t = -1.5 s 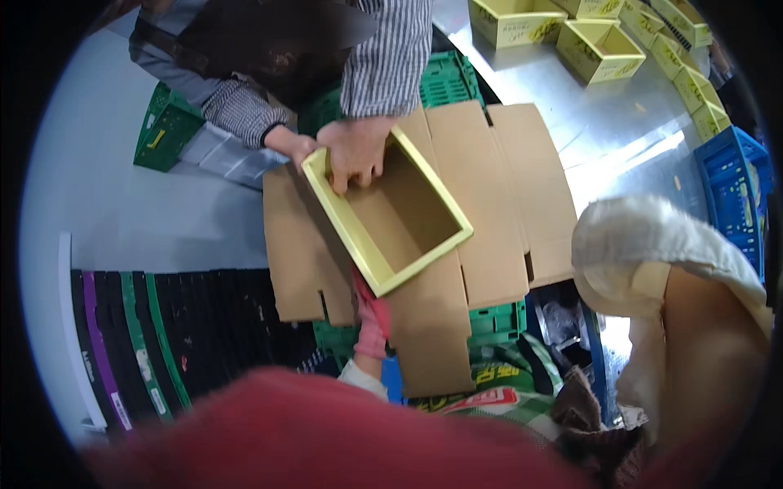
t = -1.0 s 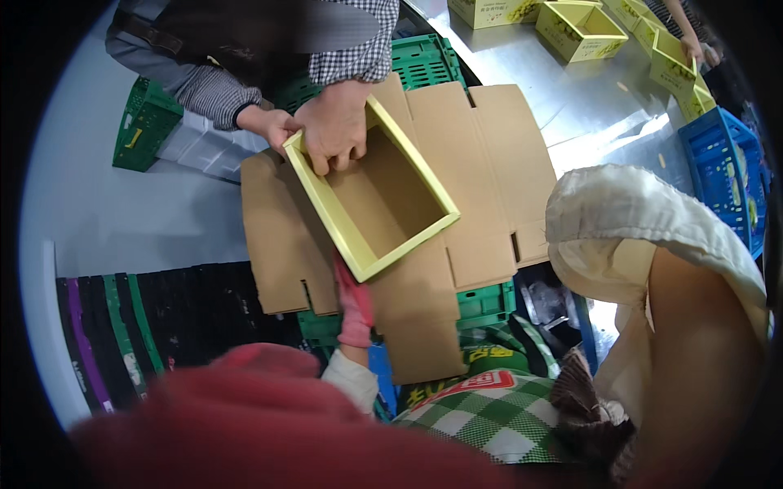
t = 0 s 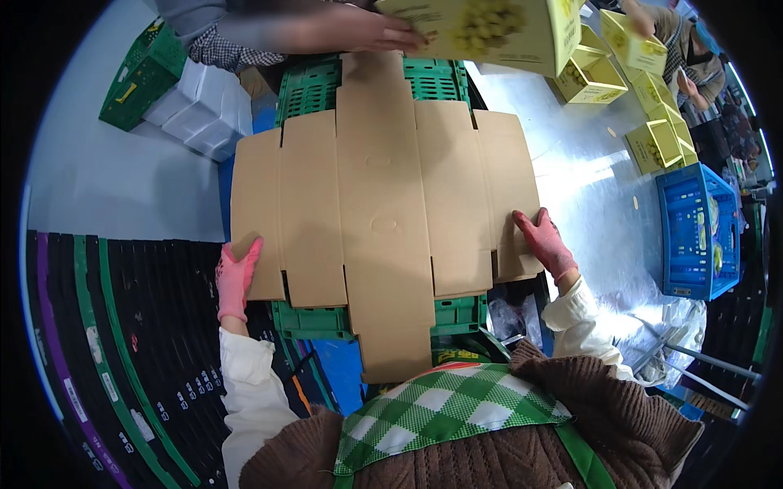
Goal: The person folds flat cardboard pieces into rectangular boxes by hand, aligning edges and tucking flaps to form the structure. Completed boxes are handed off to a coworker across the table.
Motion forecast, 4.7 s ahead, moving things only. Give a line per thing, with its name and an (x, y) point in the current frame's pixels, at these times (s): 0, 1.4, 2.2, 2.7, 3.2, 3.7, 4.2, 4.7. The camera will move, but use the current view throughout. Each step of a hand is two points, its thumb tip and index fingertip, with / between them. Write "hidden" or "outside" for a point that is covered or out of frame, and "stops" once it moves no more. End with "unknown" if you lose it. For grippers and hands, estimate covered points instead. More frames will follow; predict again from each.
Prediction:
yellow and brown folding cardboard box: (385, 208) (380, 178) (376, 173) (367, 175) (370, 176) (366, 174) (353, 191) (359, 228)
left hand: (260, 244)/(234, 243) (378, 247)/(376, 208) (380, 254)/(376, 212) (390, 249)/(361, 240) (360, 235)/(366, 216) (364, 227)/(353, 198) (398, 287)/(380, 263) (412, 318)/(414, 271)
right hand: (513, 213)/(534, 214) (409, 220)/(413, 181) (400, 249)/(419, 229) (450, 293)/(429, 272) (420, 243)/(411, 186) (413, 236)/(395, 188) (414, 269)/(407, 253) (405, 278)/(422, 212)

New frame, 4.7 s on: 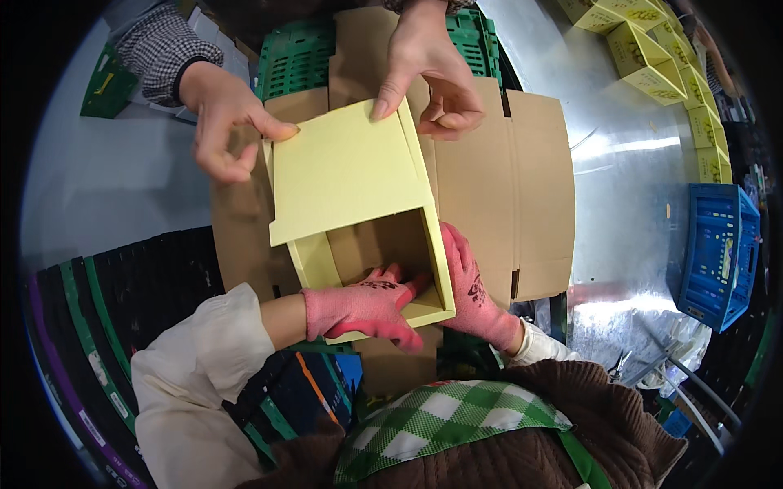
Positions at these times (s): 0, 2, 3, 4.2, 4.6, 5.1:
yellow and brown folding cardboard box: (361, 220) (206, 312) (704, 45) stops
yellow and brown folding cardboard box: (471, 196) (471, 196) (400, 283) (387, 212) (372, 218) (345, 238)
left hand: (416, 347)/(421, 282) (300, 282)/(308, 245) (249, 248)/(215, 243) (307, 245)/(266, 226) (296, 239)/(263, 201) (325, 356)/(347, 297)
right hand: (411, 294)/(434, 223) (406, 302)/(406, 245) (563, 243)/(587, 228) (499, 244)/(524, 222) (469, 232)/(489, 212) (431, 272)/(413, 245)

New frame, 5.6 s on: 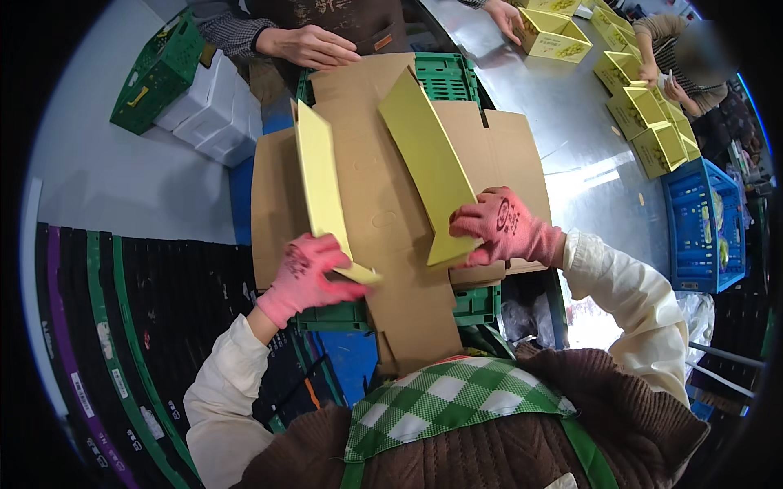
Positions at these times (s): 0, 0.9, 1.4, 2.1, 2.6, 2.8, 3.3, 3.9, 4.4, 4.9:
yellow and brown folding cardboard box: (382, 193) (361, 181) (361, 180) (361, 188) (355, 191) (360, 197) (364, 207) (366, 178) (374, 196) (367, 191)
left hand: (356, 288)/(343, 264) (362, 246)/(351, 241) (351, 252)/(352, 233) (384, 251)/(355, 212) (398, 275)/(401, 250) (397, 288)/(417, 257) (391, 301)/(413, 274) (323, 260)/(322, 239) (326, 245)/(334, 222) (325, 241)/(330, 217)
right hand: (460, 264)/(454, 231) (448, 291)/(424, 272) (423, 230)/(414, 187) (417, 243)/(384, 202) (399, 271)/(389, 240) (393, 268)/(423, 203) (398, 270)/(413, 196) (373, 267)/(360, 205) (392, 291)/(364, 273) (392, 278)/(363, 264)

